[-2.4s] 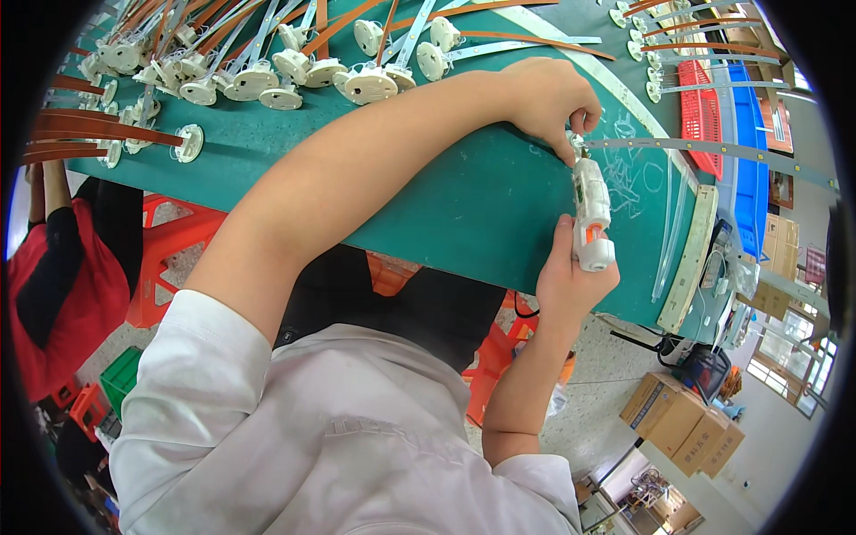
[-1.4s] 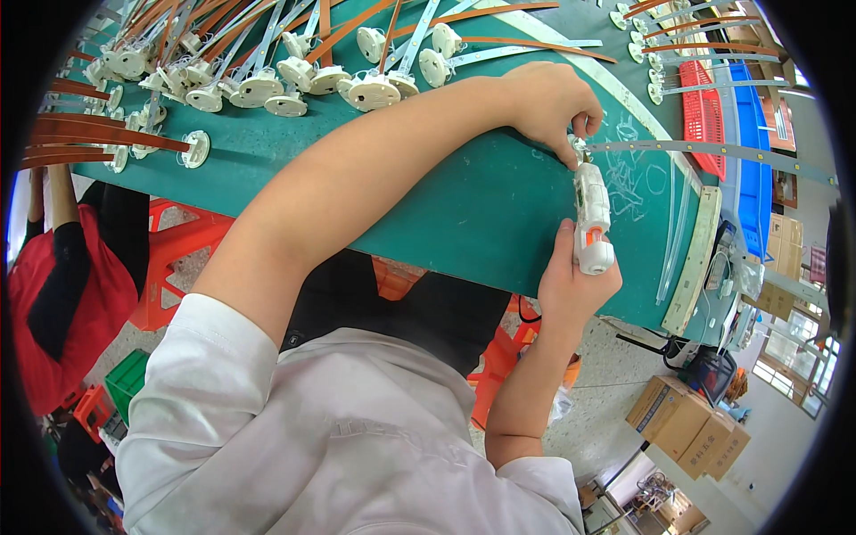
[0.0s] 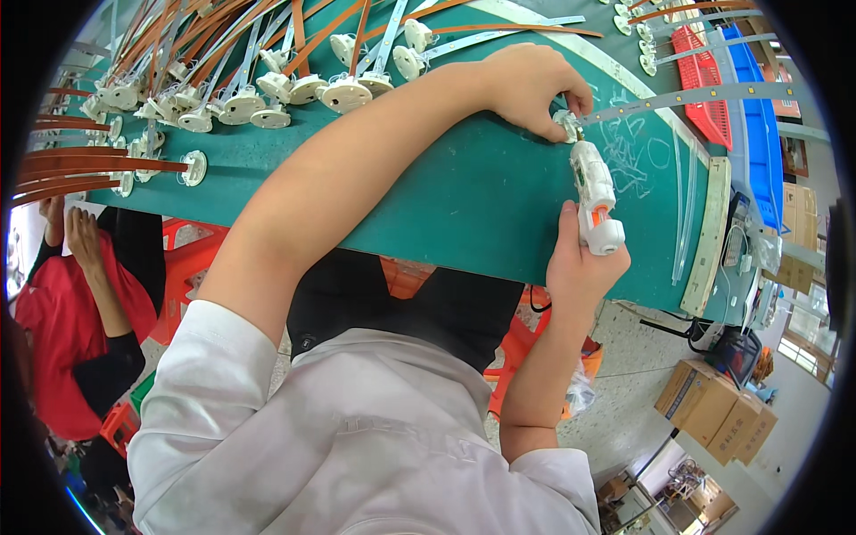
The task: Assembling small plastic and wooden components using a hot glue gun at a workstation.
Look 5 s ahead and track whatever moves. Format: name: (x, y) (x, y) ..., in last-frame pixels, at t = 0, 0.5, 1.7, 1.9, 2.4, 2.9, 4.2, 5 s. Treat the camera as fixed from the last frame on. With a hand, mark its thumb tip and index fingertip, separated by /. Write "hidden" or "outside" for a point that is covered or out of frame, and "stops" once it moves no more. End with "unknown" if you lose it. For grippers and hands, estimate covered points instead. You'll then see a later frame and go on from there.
left hand: (563, 139)/(579, 113) (563, 137)/(580, 113) (554, 123)/(586, 109) stops

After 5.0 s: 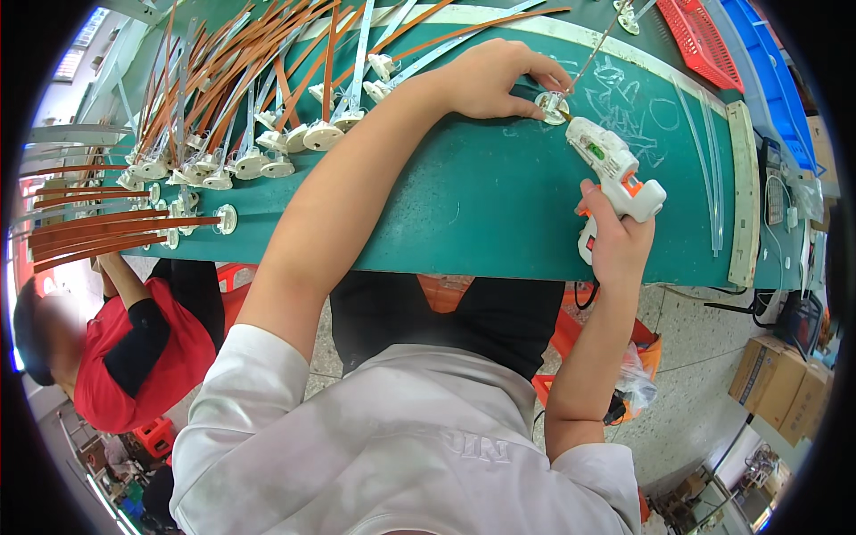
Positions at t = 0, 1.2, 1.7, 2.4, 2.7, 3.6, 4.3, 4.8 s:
white hot glue gun: (611, 166) (611, 171) (611, 170) (636, 171) (595, 188) stops
round white base with long strip: (554, 107) (553, 106) (552, 107) (543, 102) (537, 102) outside (612, 12) (618, 4)
left hand: (541, 114)/(570, 91) (541, 115)/(570, 88) (542, 114)/(569, 87) (550, 114)/(572, 85) (545, 118)/(572, 90) (561, 105)/(568, 62) (561, 101)/(562, 69) (575, 101)/(579, 70)
right hand: (589, 184)/(591, 180) (590, 196)/(594, 189) (591, 196)/(597, 187) (626, 185)/(647, 179) (611, 178)/(637, 148) outside (619, 3)/(630, 14) (645, 46)/(657, 50)

